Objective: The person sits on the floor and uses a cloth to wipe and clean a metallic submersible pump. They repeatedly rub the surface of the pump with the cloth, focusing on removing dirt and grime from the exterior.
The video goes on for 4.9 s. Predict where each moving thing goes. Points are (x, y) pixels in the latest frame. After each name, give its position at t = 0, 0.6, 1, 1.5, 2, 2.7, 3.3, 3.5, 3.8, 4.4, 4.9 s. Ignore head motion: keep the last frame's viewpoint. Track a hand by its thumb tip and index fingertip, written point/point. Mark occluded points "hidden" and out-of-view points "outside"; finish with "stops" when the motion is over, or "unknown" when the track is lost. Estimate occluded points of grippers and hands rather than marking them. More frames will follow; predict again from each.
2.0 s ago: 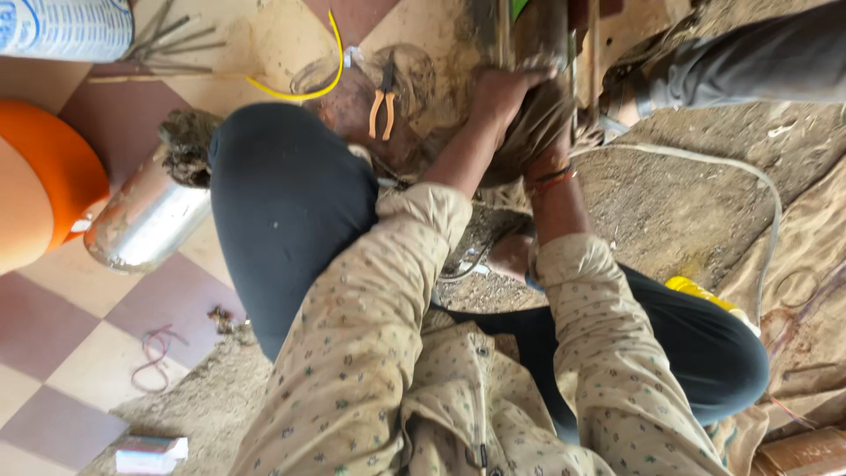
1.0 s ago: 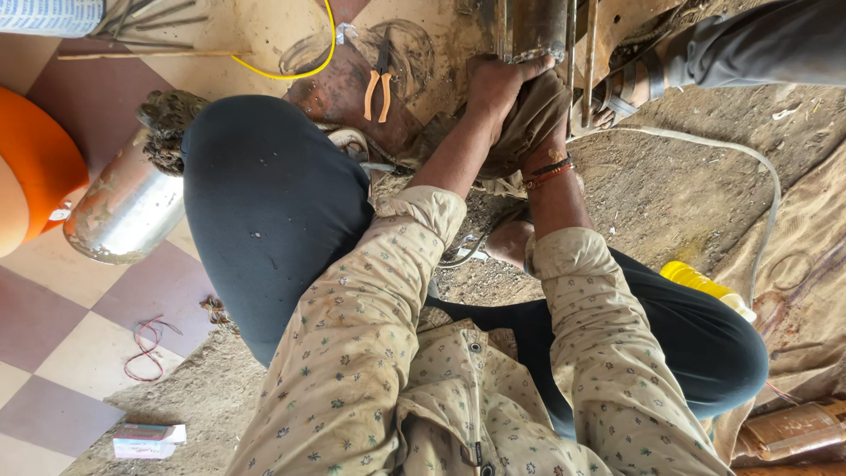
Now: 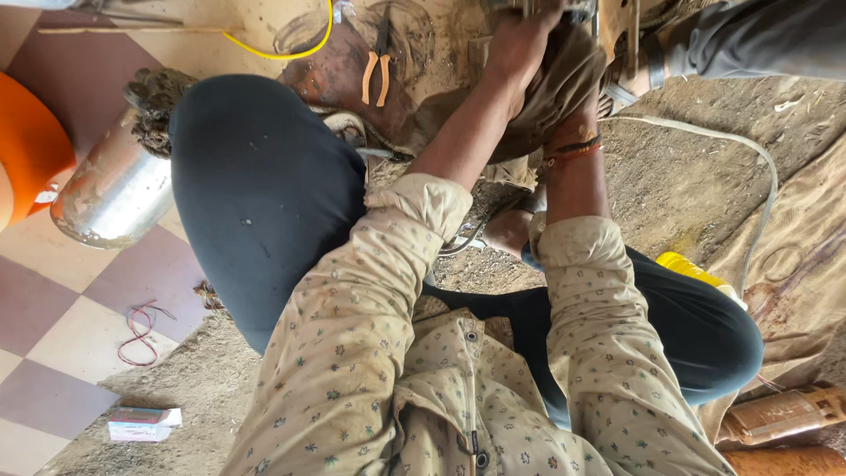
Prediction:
dirty brown cloth: (555, 82) (544, 95) (546, 98) (554, 94) (556, 112) (564, 92) (567, 85) (573, 76) (577, 80) (560, 99) (564, 89)
metal submersible pump with long rods: (568, 8) (551, 5) (551, 9) (561, 4) (562, 15) (575, 2) outside outside outside outside outside
left hand: (554, 18)/(528, 31) (533, 14)/(531, 35) (539, 20)/(528, 38) (575, 42)/(563, 61) (585, 42)/(559, 60) (597, 37)/(573, 49) (600, 29)/(576, 43) (607, 24)/(578, 30) (609, 17)/(584, 30) (603, 19)/(569, 44) (592, 36)/(561, 53)
right hand: (564, 36)/(541, 37) (558, 47)/(540, 50) (566, 50)/(536, 42) (582, 44)/(551, 35) (590, 46)/(564, 34) (563, 53)/(571, 31) (560, 40)/(581, 31) (600, 12)/outside (601, 11)/(559, 9) (606, 27)/(572, 19) (600, 26)/(569, 21)

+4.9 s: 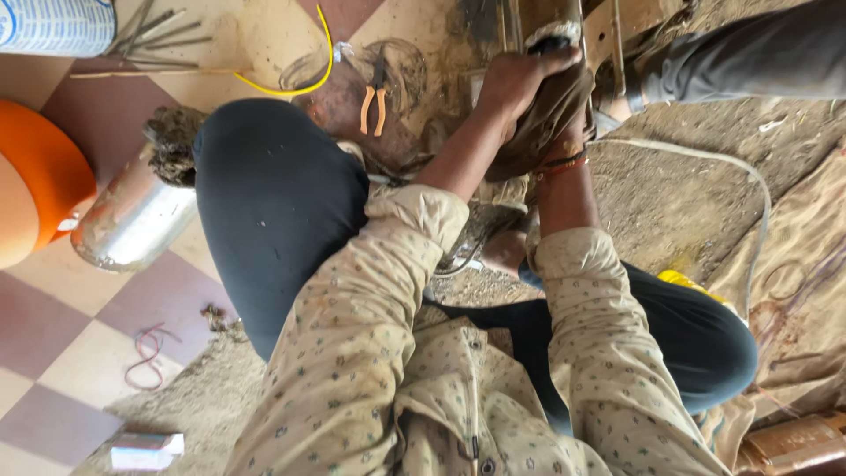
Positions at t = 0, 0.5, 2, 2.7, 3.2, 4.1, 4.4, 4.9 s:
dirty brown cloth: (549, 116) (542, 131) (560, 103) (566, 111) (563, 108) (551, 111) (551, 115) (550, 124)
metal submersible pump with long rods: (549, 19) (543, 31) (566, 15) (569, 19) (565, 25) (555, 22) (560, 18) (558, 33)
left hand: (569, 67)/(542, 83) (573, 66)/(546, 88) (587, 49)/(565, 62) (588, 51)/(563, 70) (582, 58)/(560, 76) (577, 56)/(554, 77) (576, 64)/(551, 83) (575, 70)/(554, 87)
right hand: (579, 60)/(550, 56) (580, 61)/(553, 54) (583, 64)/(551, 56) (594, 57)/(551, 55) (583, 65)/(553, 66) (580, 73)/(544, 72) (579, 67)/(547, 63) (579, 64)/(548, 64)

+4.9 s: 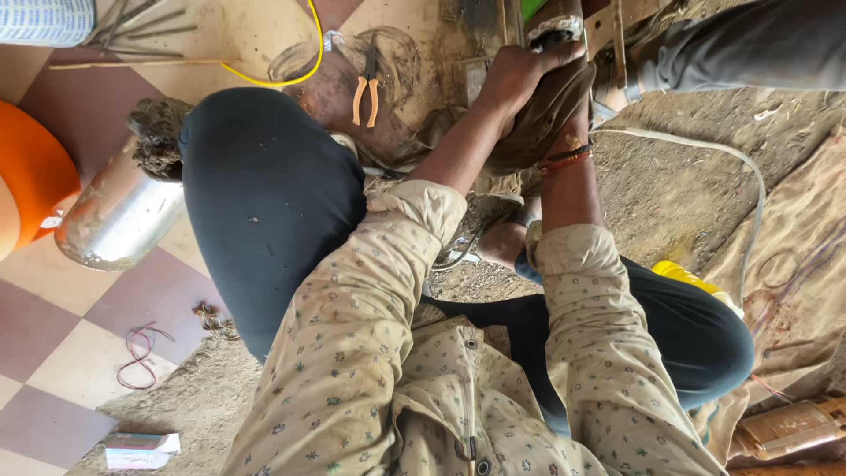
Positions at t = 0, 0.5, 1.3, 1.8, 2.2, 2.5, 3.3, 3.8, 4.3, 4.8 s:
dirty brown cloth: (547, 111) (546, 120) (539, 111) (533, 104) (545, 110) (533, 96) (534, 114) (523, 106) (533, 100) (526, 100)
metal submersible pump with long rods: (554, 17) (550, 27) (543, 17) (539, 25) (545, 26) (531, 25) (530, 33) (525, 31) (536, 22) (532, 25)
left hand: (571, 56)/(550, 73) (570, 56)/(554, 76) (558, 46)/(546, 69) (521, 43)/(520, 59) (522, 44)/(518, 49) (515, 46)/(513, 46) (514, 55)/(508, 50) (508, 48)/(498, 44) (514, 38)/(514, 43) (509, 43)/(502, 40)
right hand: (576, 49)/(545, 49) (571, 52)/(541, 60) (571, 54)/(538, 55) (556, 71)/(541, 70) (536, 67)/(529, 64) (539, 72)/(533, 69) (508, 91)/(516, 87) (544, 67)/(521, 68) (550, 59)/(532, 58) (533, 67)/(523, 80)

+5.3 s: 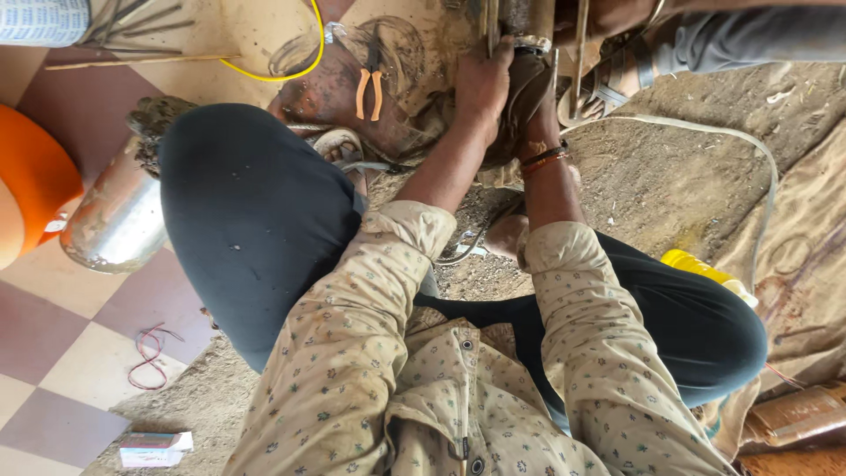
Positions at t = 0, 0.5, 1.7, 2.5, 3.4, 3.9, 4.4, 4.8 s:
dirty brown cloth: (524, 98) (519, 95) (498, 92) (503, 80) (509, 91) (511, 87) (512, 78) (507, 84)
metal submersible pump with long rods: (527, 21) (523, 21) (534, 20) (515, 12) (511, 16) (508, 12) outside (515, 2)
right hand: (540, 57)/(532, 50) (531, 68)/(521, 56) (519, 82)/(522, 75) (515, 64)/(516, 69) (525, 55)/(500, 50) stops

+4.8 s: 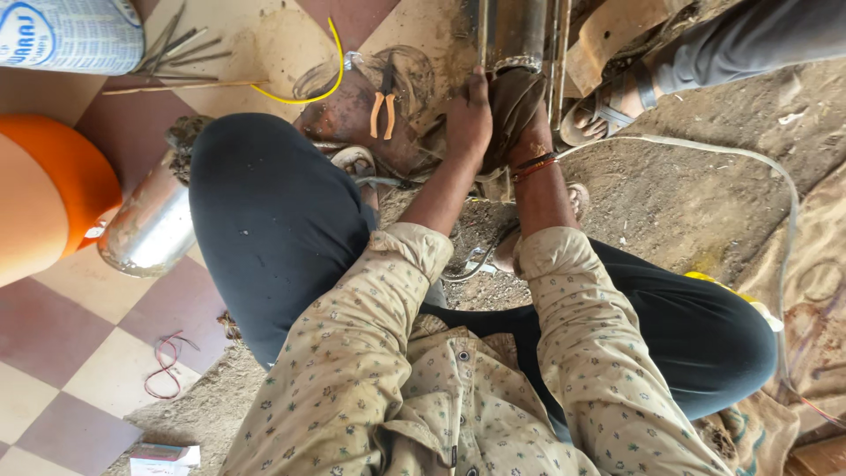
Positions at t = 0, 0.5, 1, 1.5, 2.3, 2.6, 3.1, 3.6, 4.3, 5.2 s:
metal submersible pump with long rods: (521, 32) (521, 35) (521, 37) (522, 40) (520, 45) (518, 45) (516, 51) (518, 48) (519, 48) (528, 46)
left hand: (481, 68)/(488, 83) (483, 70)/(490, 80) (488, 71)/(488, 85) (448, 64)/(430, 66) (420, 56)/(421, 48) (418, 36)/(452, 30) (464, 35)/(471, 11) (493, 64)/(480, 21) (492, 63)/(491, 25) (492, 69)/(494, 39)

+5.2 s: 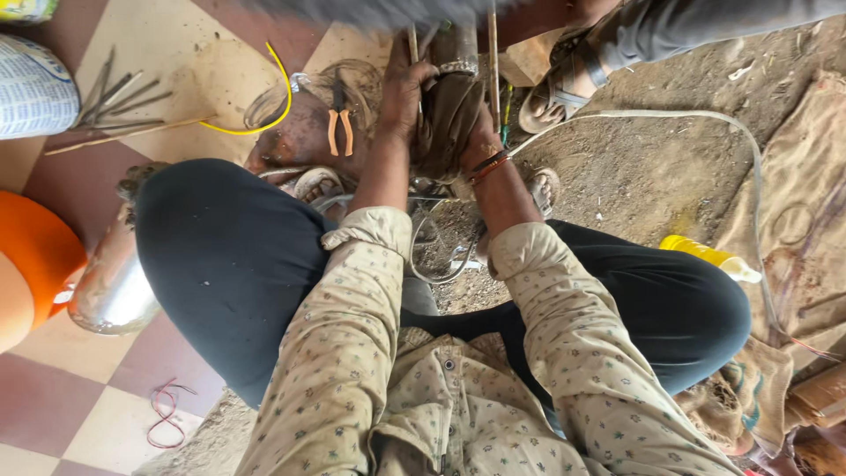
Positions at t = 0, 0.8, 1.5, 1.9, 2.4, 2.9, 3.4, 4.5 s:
dirty brown cloth: (449, 119) (453, 117) (471, 107) (467, 115) (473, 85) (470, 104) (471, 93) (469, 123)
metal submersible pump with long rods: (455, 45) (446, 42) (463, 35) (465, 40) (470, 17) (465, 26) (468, 20) (462, 36)
left hand: (422, 76)/(418, 45) (442, 75)/(422, 86) (474, 65)/(465, 72) (472, 66)/(470, 70) (469, 56)/(469, 68) (466, 55)/(471, 66) (464, 55)/(470, 67) (465, 64)/(472, 74)
right hand: (462, 88)/(435, 90) (461, 80)/(442, 87) (490, 55)/(465, 53) (489, 50)/(467, 42) (492, 44)/(473, 46) (489, 49)/(476, 52) (485, 47)/(475, 50) (491, 57)/(476, 60)

